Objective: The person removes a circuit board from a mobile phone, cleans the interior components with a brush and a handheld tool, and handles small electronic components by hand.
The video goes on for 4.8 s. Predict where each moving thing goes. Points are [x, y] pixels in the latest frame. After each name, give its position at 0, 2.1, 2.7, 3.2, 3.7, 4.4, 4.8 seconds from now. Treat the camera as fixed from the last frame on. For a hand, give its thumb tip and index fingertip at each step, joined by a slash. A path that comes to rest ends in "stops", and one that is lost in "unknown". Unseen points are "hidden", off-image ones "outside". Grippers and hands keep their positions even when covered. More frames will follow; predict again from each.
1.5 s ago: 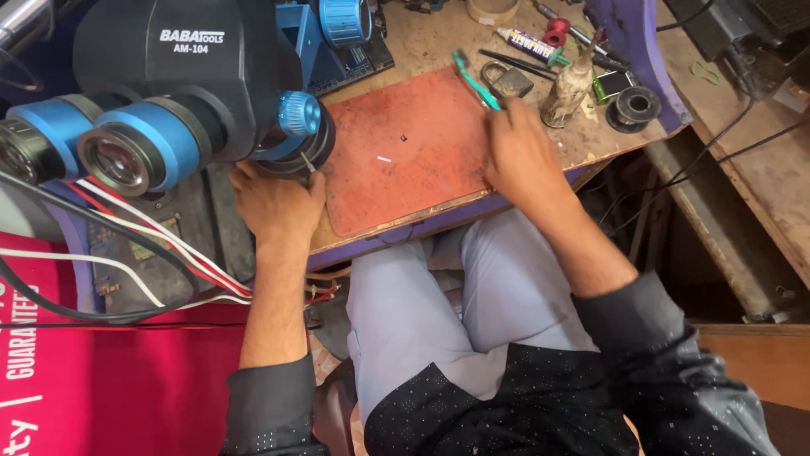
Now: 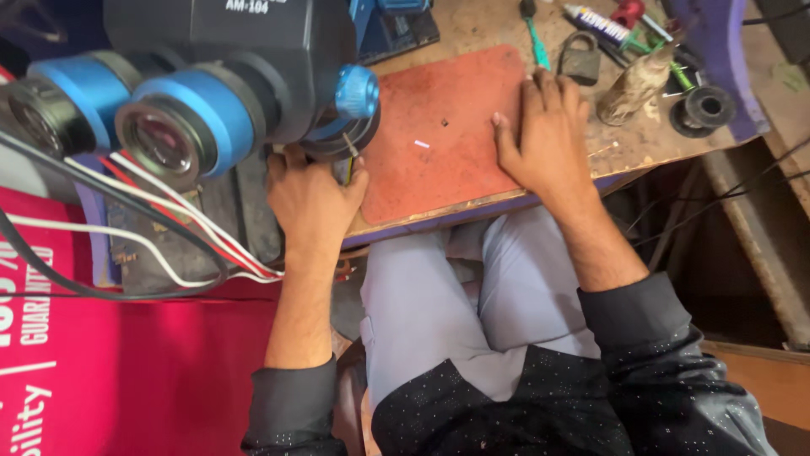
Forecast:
small blue circuit board: hidden hidden [458, 51] [451, 55] [453, 63] [480, 175] [473, 180]
left hand: [358, 163]/[329, 139] [347, 133]/[329, 123] [341, 133]/[323, 122] [334, 129]/[315, 117] [324, 119]/[302, 99] [318, 119]/[296, 94] [316, 119]/[297, 94]

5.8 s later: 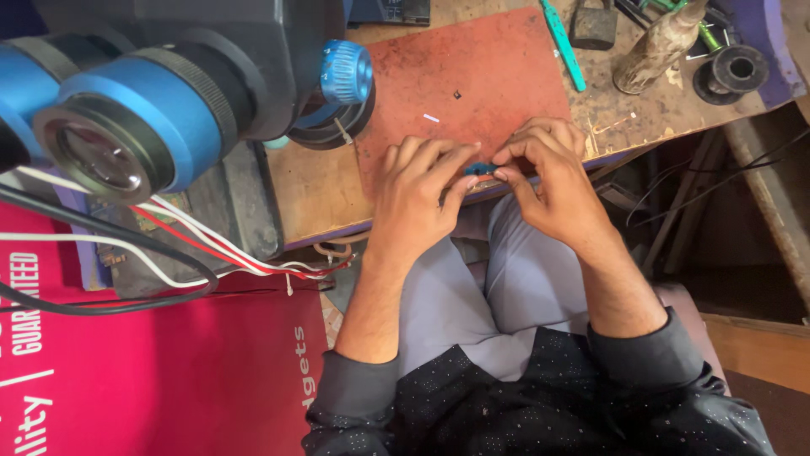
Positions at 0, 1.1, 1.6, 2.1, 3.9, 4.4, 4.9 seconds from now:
small blue circuit board: [478, 168] [505, 221] [552, 304] [569, 330] [416, 122] [422, 150] [448, 169]
small dark circuit board: hidden hidden hidden hidden hidden [469, 121] [480, 196]
small dark circuit board: hidden hidden hidden hidden hidden [492, 106] [519, 178]
left hand: [467, 178]/[472, 148] [468, 224]/[478, 203] [508, 310]/[525, 296] [517, 341]/[536, 336] [406, 139]/[407, 131] [400, 154]/[418, 136] [469, 195]/[472, 190]
right hand: [499, 176]/[502, 159] [517, 231]/[532, 198] [570, 310]/[584, 282] [583, 332]/[596, 309] unknown

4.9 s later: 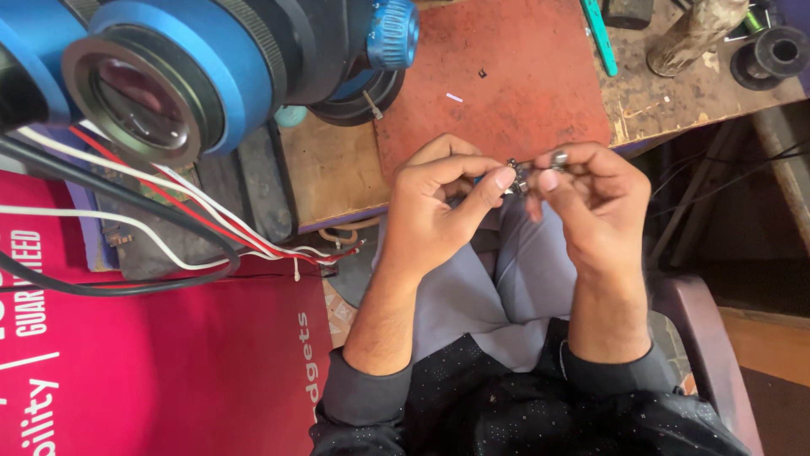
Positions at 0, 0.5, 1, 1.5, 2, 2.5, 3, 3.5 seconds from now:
small blue circuit board: [479, 149] [517, 174] [566, 208] [576, 230] [493, 226] [522, 202] [522, 200] hidden
small dark circuit board: [515, 179] [551, 208] [552, 231] [574, 246] [552, 219] [517, 184] [515, 185] [561, 233]
small dark circuit board: [557, 161] [573, 190] [610, 211] [619, 230] [621, 231] [627, 209] [622, 224] [608, 242]
left hand: [507, 177]/[508, 172] [531, 219]/[542, 203] [539, 251]/[553, 209] [559, 273]/[569, 235] [526, 221]/[523, 205] [496, 192]/[502, 164] [495, 191]/[501, 166] [538, 231]/[552, 211]
right hand: [543, 171]/[544, 158] [571, 211]/[566, 204] [584, 232]/[592, 220] [583, 249]/[600, 238] [620, 237]/[624, 206] [618, 232]/[652, 166] [617, 223]/[644, 206] [608, 216]/[621, 245]

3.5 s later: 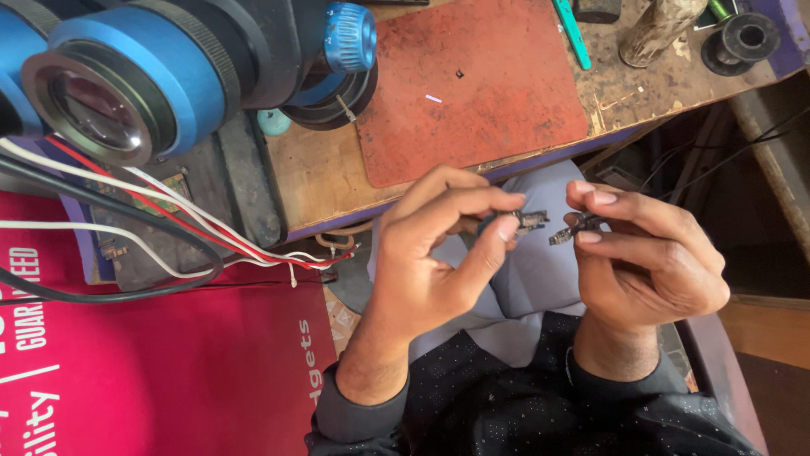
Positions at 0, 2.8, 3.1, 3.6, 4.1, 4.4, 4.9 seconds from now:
small blue circuit board: hidden [388, 123] [392, 123] [401, 131] [401, 133] [408, 128] [417, 131]
small dark circuit board: [526, 220] [411, 110] [413, 116] [420, 122] [422, 123] [427, 120] [429, 131]
small green circuit board: hidden outside [478, 105] [513, 181] [526, 196] [523, 185] [483, 131]
left hand: [506, 220]/[516, 200] [411, 123]/[406, 103] [416, 122]/[419, 104] [421, 130]/[423, 111] [421, 132]/[425, 110] [422, 130]/[425, 107] [436, 130]/[441, 108]
right hand: [575, 202]/[588, 229] outside [505, 132]/[511, 99] [530, 202]/[535, 177] [544, 219]/[547, 196] [538, 206]/[549, 188] [495, 153]/[507, 137]

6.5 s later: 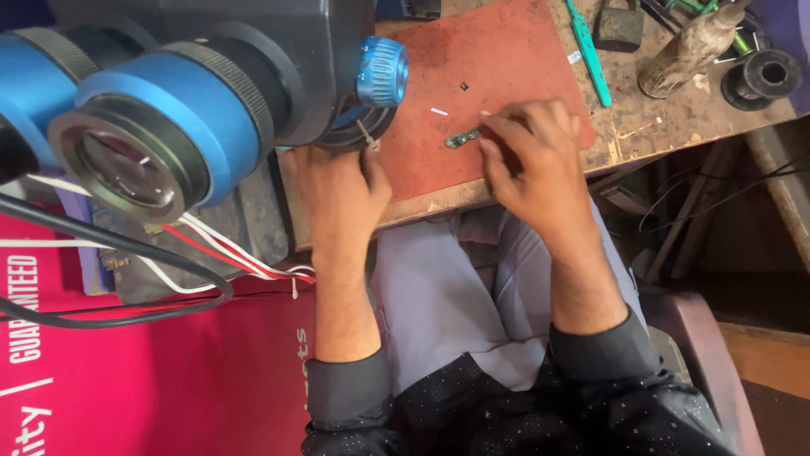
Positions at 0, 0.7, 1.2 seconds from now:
left hand: [372, 152]/[362, 118] [465, 188]/[446, 165] [473, 193]/[461, 191]
right hand: [485, 146]/[484, 121] [502, 175]/[504, 155] [508, 186]/[504, 174]

